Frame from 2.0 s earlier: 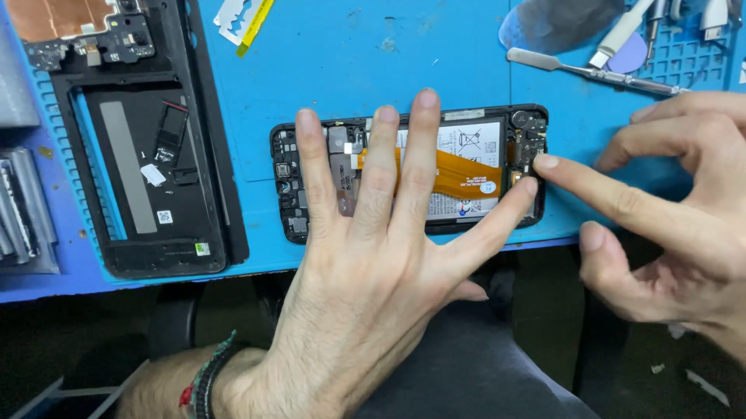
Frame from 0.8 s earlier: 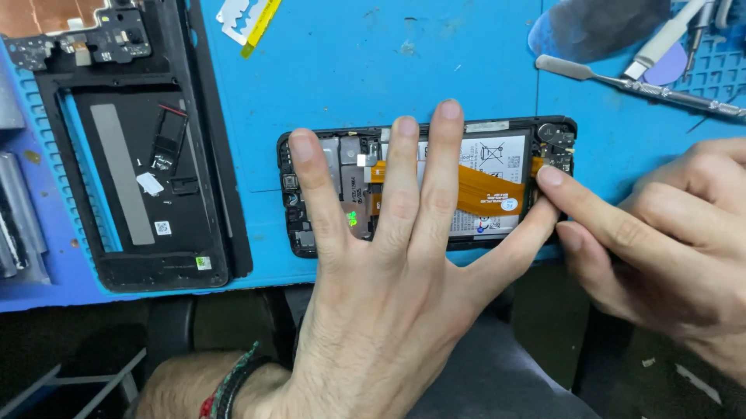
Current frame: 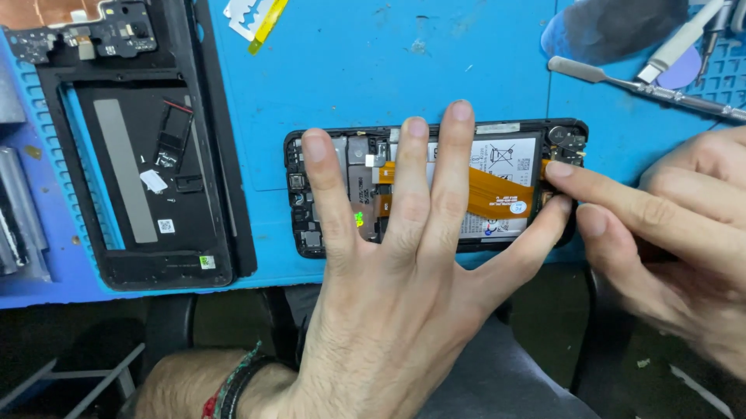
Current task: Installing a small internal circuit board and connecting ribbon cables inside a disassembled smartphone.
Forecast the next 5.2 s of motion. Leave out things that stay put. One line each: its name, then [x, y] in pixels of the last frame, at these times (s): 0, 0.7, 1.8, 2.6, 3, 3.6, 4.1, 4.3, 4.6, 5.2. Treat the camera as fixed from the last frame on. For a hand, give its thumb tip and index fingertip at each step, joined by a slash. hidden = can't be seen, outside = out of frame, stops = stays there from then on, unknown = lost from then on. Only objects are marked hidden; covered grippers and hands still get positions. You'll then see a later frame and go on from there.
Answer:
left hand: [516, 226]/[565, 181] [512, 230]/[562, 186] [543, 243]/[546, 196] [517, 229]/[554, 191] [511, 224]/[560, 186] [505, 225]/[556, 186] [500, 223]/[559, 182] [499, 225]/[554, 188] [499, 224]/[556, 185] [506, 219]/[564, 187]
right hand: [590, 215]/[558, 158] [585, 224]/[564, 164] [556, 228]/[548, 153] [572, 225]/[553, 174] [577, 218]/[555, 168] [579, 202]/[560, 155] [591, 251]/[560, 162] [589, 250]/[553, 167] [599, 250]/[560, 167] [640, 240]/[601, 170]

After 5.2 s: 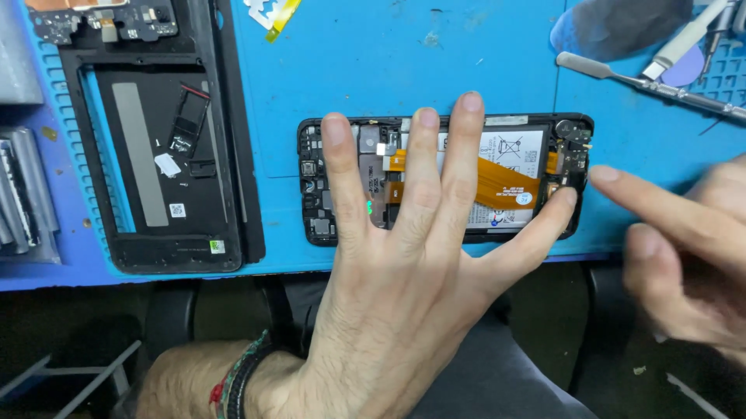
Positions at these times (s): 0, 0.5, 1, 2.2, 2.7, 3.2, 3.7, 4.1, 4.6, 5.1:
left hand: [513, 209]/[571, 176] [512, 214]/[572, 177] [511, 214]/[571, 182] [520, 215]/[582, 179] [513, 207]/[581, 177] [528, 224]/[583, 176] [506, 203]/[572, 175] [503, 203]/[567, 174] stops
right hand: [642, 235]/[605, 167] [621, 224]/[554, 164] [608, 244]/[564, 167] [614, 242]/[590, 178] [617, 236]/[580, 172] [627, 225]/[594, 165] [623, 203]/[603, 144] [620, 210]/[591, 152] [610, 210]/[588, 157] [604, 208]/[582, 159]

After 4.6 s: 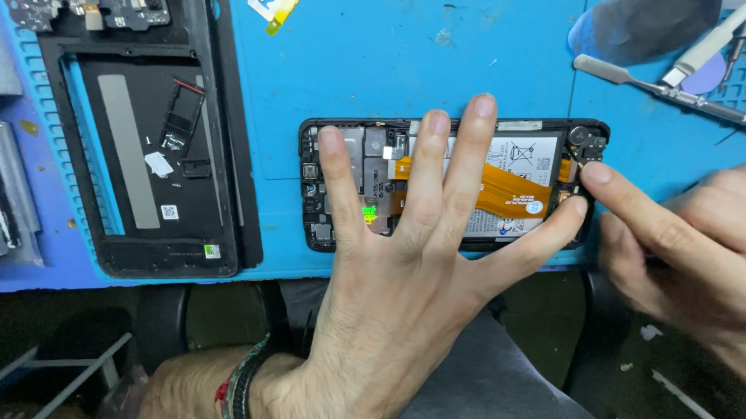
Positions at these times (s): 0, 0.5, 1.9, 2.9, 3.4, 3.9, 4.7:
right hand: [616, 218]/[596, 163] [610, 216]/[589, 165] [643, 210]/[605, 156] [633, 213]/[599, 163] [631, 219]/[596, 164] [641, 215]/[608, 177] [635, 216]/[599, 164]

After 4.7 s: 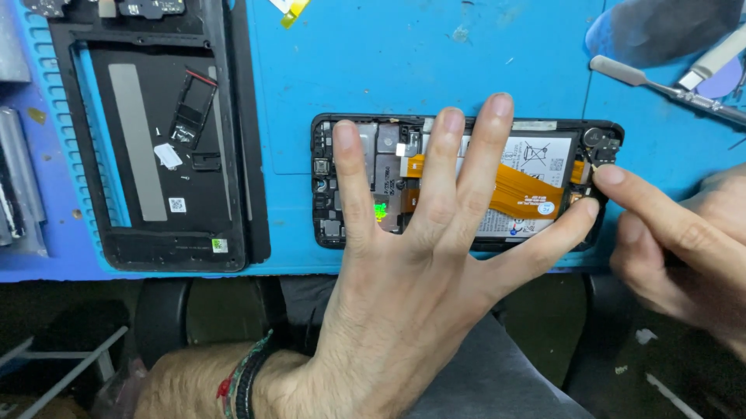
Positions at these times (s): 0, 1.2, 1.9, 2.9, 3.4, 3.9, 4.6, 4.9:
left hand: [507, 209]/[587, 185] [502, 211]/[587, 185] [515, 213]/[592, 188] [525, 210]/[600, 182] [522, 205]/[600, 177] [528, 213]/[594, 185] [522, 206]/[596, 185] [521, 206]/[598, 184]

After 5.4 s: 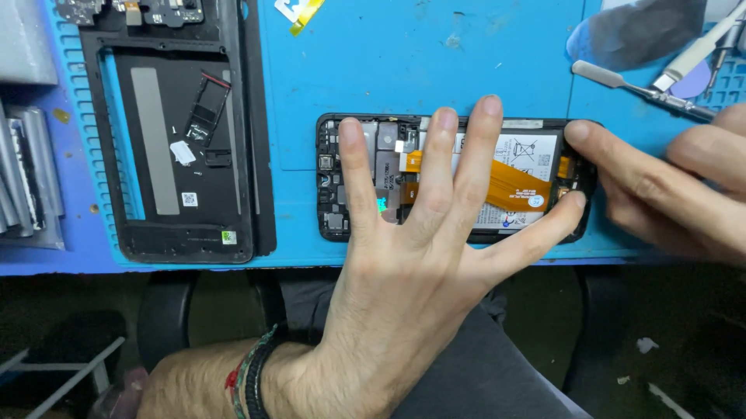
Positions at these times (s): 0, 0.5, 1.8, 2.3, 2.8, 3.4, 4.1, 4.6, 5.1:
left hand: [506, 203]/[574, 181] [507, 199]/[572, 178] [543, 239]/[609, 182] [483, 274]/[599, 180] [474, 217]/[576, 183] [499, 200]/[571, 179] [508, 209]/[582, 178] stops
right hand: [614, 187]/[565, 112] [616, 198]/[570, 122] [584, 122]/[569, 94] [618, 174]/[561, 117] [647, 135]/[640, 60] [612, 79]/[608, 64] [608, 224]/[567, 169] [629, 204]/[590, 140] [624, 155]/[599, 109]

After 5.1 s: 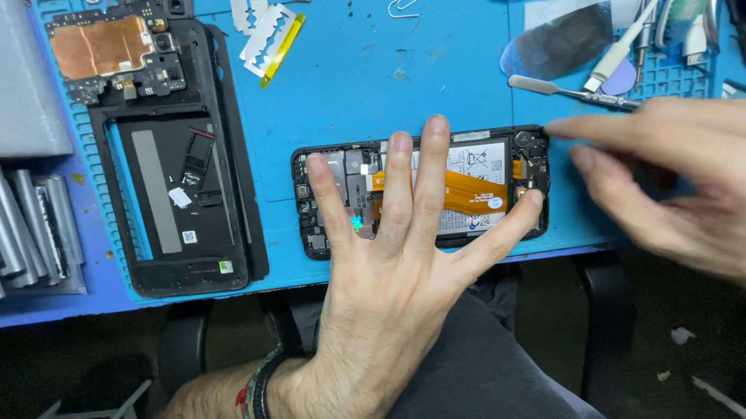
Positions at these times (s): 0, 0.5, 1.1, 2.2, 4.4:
left hand: [472, 215]/[535, 182] [484, 218]/[543, 182] [499, 228]/[545, 186] [515, 252]/[545, 191] unknown
right hand: [582, 152]/[553, 113] [594, 216]/[571, 182] [567, 219]/[550, 178] [575, 256]/[549, 185] unknown

